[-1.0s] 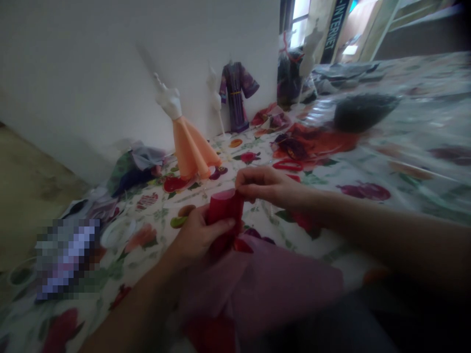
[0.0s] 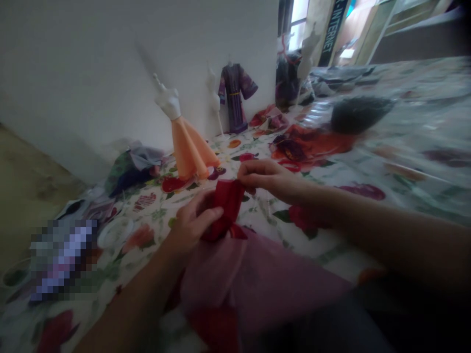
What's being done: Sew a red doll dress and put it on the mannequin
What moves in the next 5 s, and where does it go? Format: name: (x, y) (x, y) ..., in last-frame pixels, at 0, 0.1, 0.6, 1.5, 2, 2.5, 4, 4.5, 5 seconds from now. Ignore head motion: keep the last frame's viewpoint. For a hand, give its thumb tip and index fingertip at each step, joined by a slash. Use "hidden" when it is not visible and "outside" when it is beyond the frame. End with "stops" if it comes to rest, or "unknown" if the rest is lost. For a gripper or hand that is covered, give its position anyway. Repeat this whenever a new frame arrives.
red doll dress with pink lining: (237, 260) (239, 258) (240, 259) (245, 256) (249, 251) (251, 247) (240, 254) (244, 244) (244, 233)
left hand: (225, 208)/(225, 193) (222, 206)/(218, 191) (219, 218)/(216, 216) (217, 215)/(215, 219) (224, 226)/(223, 220) (209, 235)/(208, 239) (209, 239)/(201, 240) (209, 233)/(200, 225) (214, 231)/(208, 229)
right hand: (238, 181)/(246, 187) (240, 182)/(246, 186) (243, 185)/(239, 183) (241, 181)/(236, 178) (245, 185)/(238, 185) (245, 175)/(242, 170) (262, 267)/(238, 259) (247, 238)/(245, 240) unknown

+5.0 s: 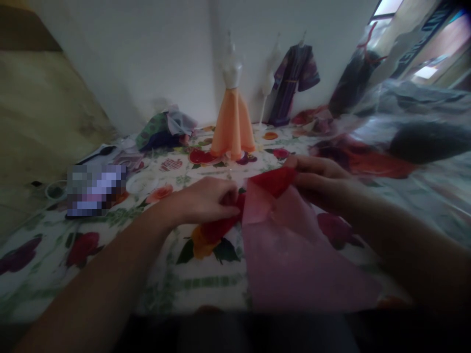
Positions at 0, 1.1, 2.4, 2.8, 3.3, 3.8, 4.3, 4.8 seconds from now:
red doll dress with pink lining: (271, 221) (265, 240) (286, 237) (268, 229) (261, 212) (266, 170) (258, 198) (261, 234)
left hand: (240, 209)/(233, 206) (236, 214)/(228, 200) (248, 176)/(241, 170) (234, 170)/(229, 163) (224, 157)/(217, 153) (199, 124)/(194, 121) (212, 205)/(217, 200) (235, 192)/(230, 190)

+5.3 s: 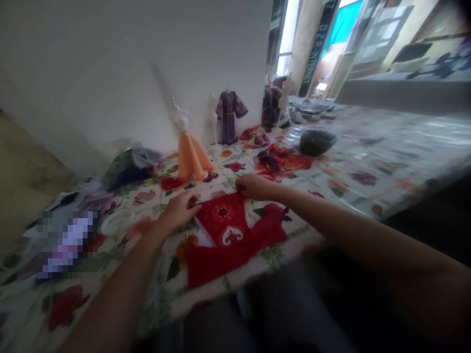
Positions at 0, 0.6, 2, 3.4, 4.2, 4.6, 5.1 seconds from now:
red doll dress with pink lining: (229, 233) (233, 224) (215, 205) (214, 195) (206, 189) (212, 189) (214, 190)
left hand: (200, 206)/(198, 203) (197, 201)/(197, 203) (192, 187)/(195, 189) (189, 184)/(185, 182) (192, 184)/(187, 185) (204, 187)/(202, 185) (207, 191)/(206, 186)
right hand: (244, 191)/(241, 193) (238, 175)/(235, 177) (217, 193)/(219, 197) (245, 189)/(243, 192) (235, 173)/(232, 170) (250, 187)/(245, 190) (245, 191)/(246, 196)

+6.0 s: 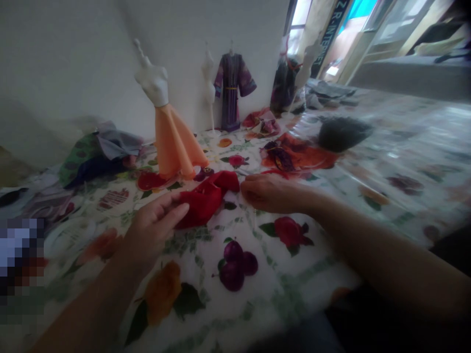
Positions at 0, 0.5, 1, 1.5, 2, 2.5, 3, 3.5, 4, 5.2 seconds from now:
left hand: (194, 201)/(195, 191) (194, 201)/(196, 190) (195, 202)/(198, 194) (196, 203)/(198, 194) (199, 206)/(202, 198) (204, 210)/(206, 199) (205, 211)/(208, 197) (207, 213)/(209, 200) stops
right hand: (246, 197)/(249, 202) (246, 196)/(249, 202) (247, 196)/(247, 201) (253, 198)/(252, 202) (262, 215)/(259, 217) (265, 231)/(266, 233) (269, 242)/(268, 246) (263, 239)/(264, 239) (261, 190)/(259, 186) (236, 227)/(237, 229)

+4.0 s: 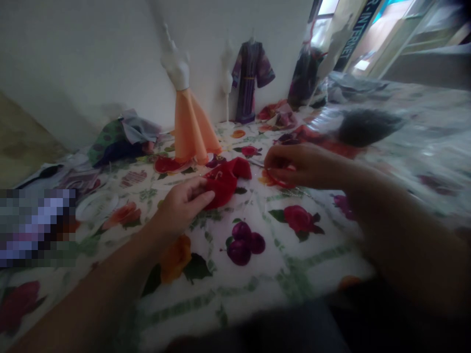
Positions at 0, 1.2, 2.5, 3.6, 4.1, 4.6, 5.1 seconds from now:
red doll dress with pink lining: (224, 181) (219, 184) (216, 179) (226, 185) (223, 186) (229, 194) (226, 204)
short strand of silvery beads: hidden hidden hidden hidden (266, 188) (250, 187) (230, 197)
left hand: (219, 191)/(221, 185) (218, 191)/(220, 185) (214, 187)/(212, 175) (211, 200)/(217, 198) (205, 179)/(211, 173) (219, 193)/(226, 201) (227, 194)/(232, 202)
right hand: (273, 175)/(272, 172) (245, 210)/(247, 213) (248, 208)/(247, 211) (251, 172)/(257, 178) (275, 146)/(282, 149) (252, 170)/(258, 177) (233, 207)/(239, 205)

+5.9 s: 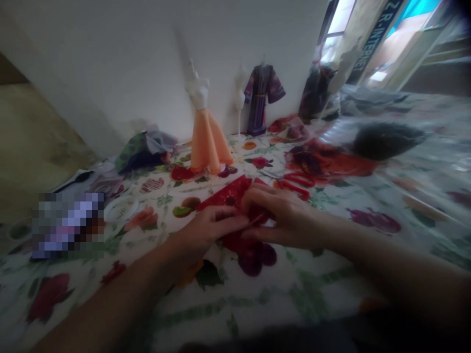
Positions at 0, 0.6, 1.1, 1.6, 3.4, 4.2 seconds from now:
red doll dress with pink lining: (237, 213) (237, 213) (244, 213) (241, 209) (244, 240) (251, 238)
short strand of silvery beads: (252, 223) (245, 213) (247, 210) (244, 219) (250, 221) (249, 227)
left hand: (251, 219)/(252, 224) (245, 211)/(242, 224) (247, 212)/(246, 195) (234, 209)/(238, 187) (238, 205)/(241, 218) (237, 200)/(232, 219)
right hand: (244, 234)/(247, 218) (250, 221)/(249, 221) (254, 213)/(257, 215) (251, 225)/(258, 227) (261, 226)/(261, 226) (261, 235)/(263, 233)

